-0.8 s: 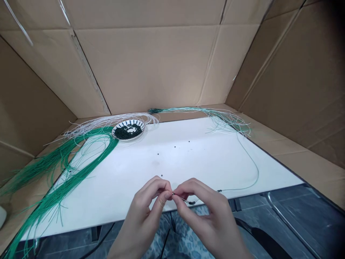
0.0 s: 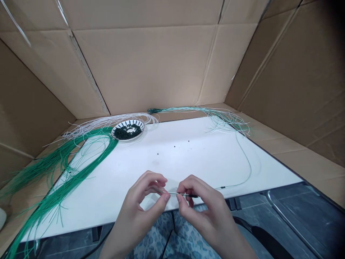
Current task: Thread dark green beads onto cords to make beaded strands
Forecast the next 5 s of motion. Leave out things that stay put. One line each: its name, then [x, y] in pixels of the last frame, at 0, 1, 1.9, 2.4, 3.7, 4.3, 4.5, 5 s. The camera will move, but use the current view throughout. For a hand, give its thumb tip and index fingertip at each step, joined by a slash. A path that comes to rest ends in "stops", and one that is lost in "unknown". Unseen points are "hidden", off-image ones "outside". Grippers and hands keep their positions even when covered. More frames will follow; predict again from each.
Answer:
thin green beading cord: [246, 181] [244, 180] [243, 181] [243, 180] [261, 183] [278, 186] [278, 186] [248, 179]
dark green bead: [162, 175] [162, 175] [162, 175] [162, 175] [162, 175] [162, 175] [163, 178] [171, 192]
left hand: [166, 190]/[167, 188] [159, 178]/[165, 193] [173, 188]/[169, 187] [175, 188]/[174, 193] [180, 195]/[182, 203] [163, 178]/[164, 172] [163, 174]/[165, 176] [175, 190]/[170, 190]
right hand: [181, 197]/[181, 203] [184, 200]/[186, 204] [178, 191]/[176, 196] [180, 187]/[180, 197] [188, 196]/[184, 209] [192, 183]/[192, 192] [190, 178]/[188, 187] [178, 194]/[178, 202]

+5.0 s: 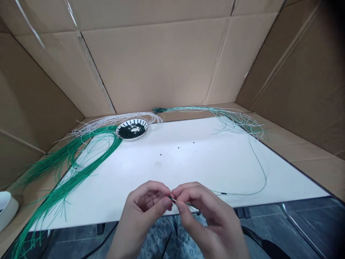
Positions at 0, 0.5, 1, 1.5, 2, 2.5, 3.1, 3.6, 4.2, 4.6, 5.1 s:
thin green beading cord: [260, 191] [238, 193] [243, 193] [246, 194] [248, 194] [247, 195] [249, 195] [249, 195] [259, 194] [251, 186] [270, 192]
dark green bead: [170, 197] [160, 205] [164, 206] [166, 206] [168, 206] [167, 208] [171, 213] [171, 208] hidden hidden hidden
left hand: [174, 196]/[170, 195] [162, 203]/[157, 203] [170, 205]/[163, 206] [169, 203]/[167, 204] [171, 205]/[169, 205] [173, 207]/[167, 202] [171, 209]/[172, 215] [172, 206]/[170, 210] [164, 187]/[163, 197] [154, 177]/[154, 184] [170, 185]/[166, 191]
right hand: [177, 200]/[177, 210] [171, 206]/[166, 219] [176, 209]/[169, 220] [178, 211]/[172, 218] [177, 210]/[172, 217] [175, 211]/[172, 220] [177, 214]/[172, 222] [173, 207]/[169, 210] [175, 201]/[170, 207] [173, 208]/[169, 194] [168, 192]/[168, 197]

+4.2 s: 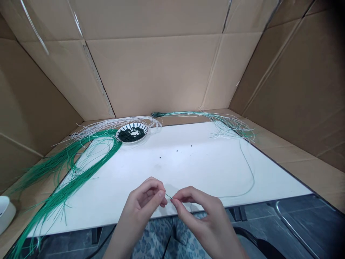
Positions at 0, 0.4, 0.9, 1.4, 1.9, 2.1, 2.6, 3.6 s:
thin green beading cord: [250, 191] [243, 183] [259, 188] [287, 196] [288, 197] [288, 197] [321, 203] [333, 204]
left hand: [166, 187]/[165, 197] [156, 177]/[156, 185] [172, 185]/[167, 191] [196, 193]/[191, 198] [195, 196]/[195, 203] [194, 199]/[196, 205] [161, 157]/[158, 154] [184, 147]/[182, 144]
right hand: [176, 200]/[171, 206] [174, 207]/[170, 194] [170, 192]/[169, 197] [198, 194]/[193, 202] [195, 198]/[199, 205] [195, 198]/[199, 206] [223, 190]/[221, 202] [226, 198]/[230, 209]

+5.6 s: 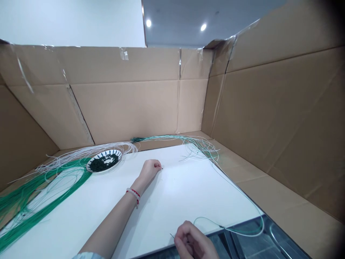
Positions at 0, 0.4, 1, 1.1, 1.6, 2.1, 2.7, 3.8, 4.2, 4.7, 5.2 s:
thin green beading cord: hidden [253, 235] [183, 228] [157, 224] [131, 224] [128, 227] [129, 226] [134, 229] [134, 227] [134, 228] [138, 226]

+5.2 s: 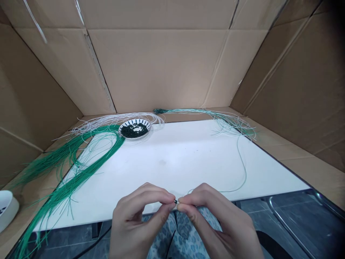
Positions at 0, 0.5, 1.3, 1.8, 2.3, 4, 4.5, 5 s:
thin green beading cord: [241, 186] [243, 190] [245, 190] [244, 187] [245, 187] [262, 193] [265, 200] [268, 209]
left hand: [170, 202]/[178, 206] [173, 200]/[172, 203] [170, 199]/[165, 203] [170, 191]/[167, 191] [173, 187]/[166, 181] [167, 190]/[170, 192] [145, 256]/outside [177, 203]/[178, 206]
right hand: [181, 204]/[180, 214] [179, 201]/[175, 206] [174, 198]/[170, 201] [171, 194]/[170, 198] [176, 197]/[179, 209] [190, 190]/[194, 200] unknown

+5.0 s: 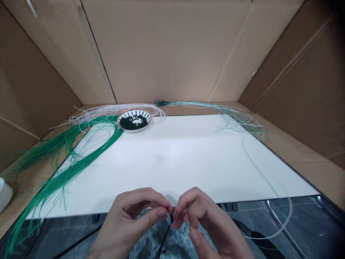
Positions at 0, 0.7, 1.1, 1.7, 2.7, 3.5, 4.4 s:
thin green beading cord: [280, 230] outside outside outside [295, 254] [303, 242] [296, 186]
left hand: [171, 207]/[170, 211] [163, 214]/[158, 214] [163, 220]/[170, 222] [177, 225]/[167, 216] [172, 221]/[180, 230] [163, 190]/[167, 199] unknown
right hand: [193, 224]/[193, 243] [168, 218]/[166, 242] [172, 225]/[175, 247] [172, 225]/[174, 246] [181, 228]/[185, 247] [173, 197]/[177, 203] [200, 174]/[195, 180]

